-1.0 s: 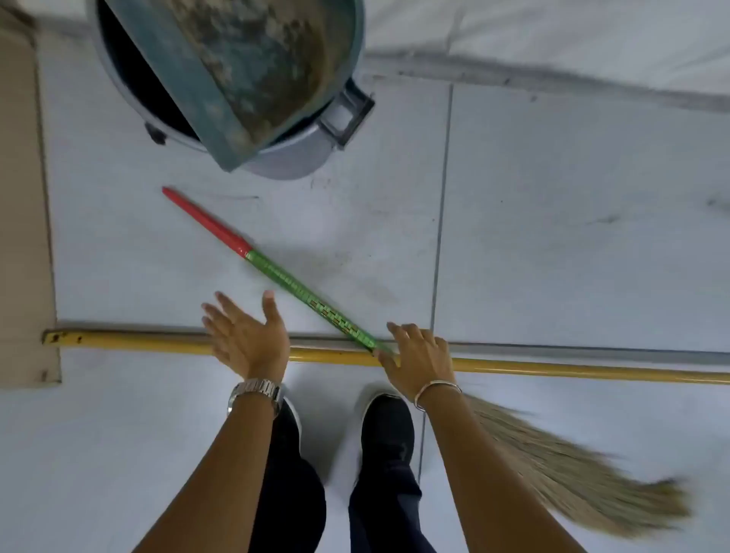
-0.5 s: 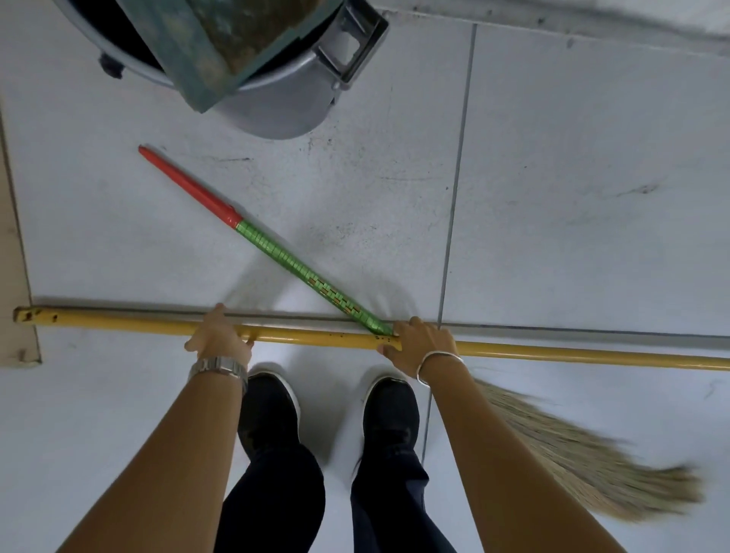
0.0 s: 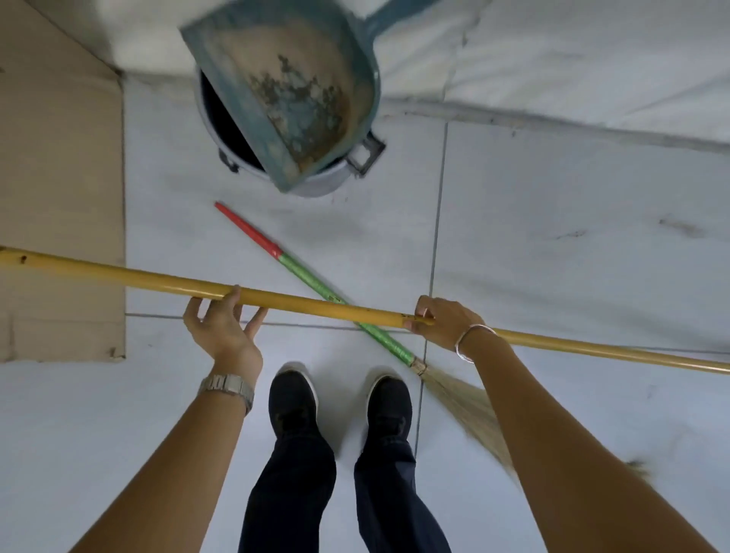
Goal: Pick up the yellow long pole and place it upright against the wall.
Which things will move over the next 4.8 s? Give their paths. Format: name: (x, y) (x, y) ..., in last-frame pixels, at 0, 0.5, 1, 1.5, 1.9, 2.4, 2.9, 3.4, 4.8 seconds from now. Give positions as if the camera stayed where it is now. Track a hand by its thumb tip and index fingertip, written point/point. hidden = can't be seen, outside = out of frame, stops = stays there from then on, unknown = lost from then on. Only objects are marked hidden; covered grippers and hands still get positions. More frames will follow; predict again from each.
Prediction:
yellow long-pole mop: (508, 337) hidden hidden hidden hidden hidden hidden hidden outside
right hand: (405, 320)/(419, 323) (598, 14)/(638, 45) unknown

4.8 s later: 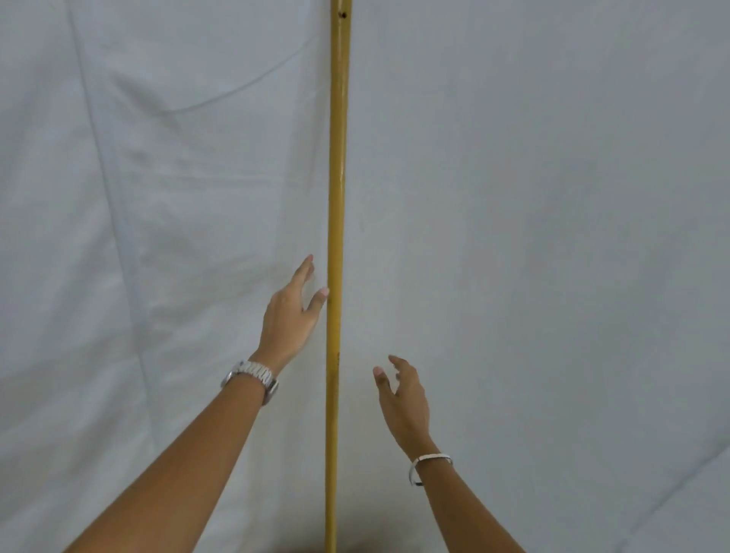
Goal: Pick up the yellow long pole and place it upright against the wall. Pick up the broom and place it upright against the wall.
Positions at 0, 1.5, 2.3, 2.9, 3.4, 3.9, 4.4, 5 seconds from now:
left hand: (327, 290)/(310, 257) outside outside outside outside outside (636, 518)/(632, 520) (385, 455)/(380, 454)
right hand: (378, 366)/(389, 356) outside outside outside outside outside outside outside

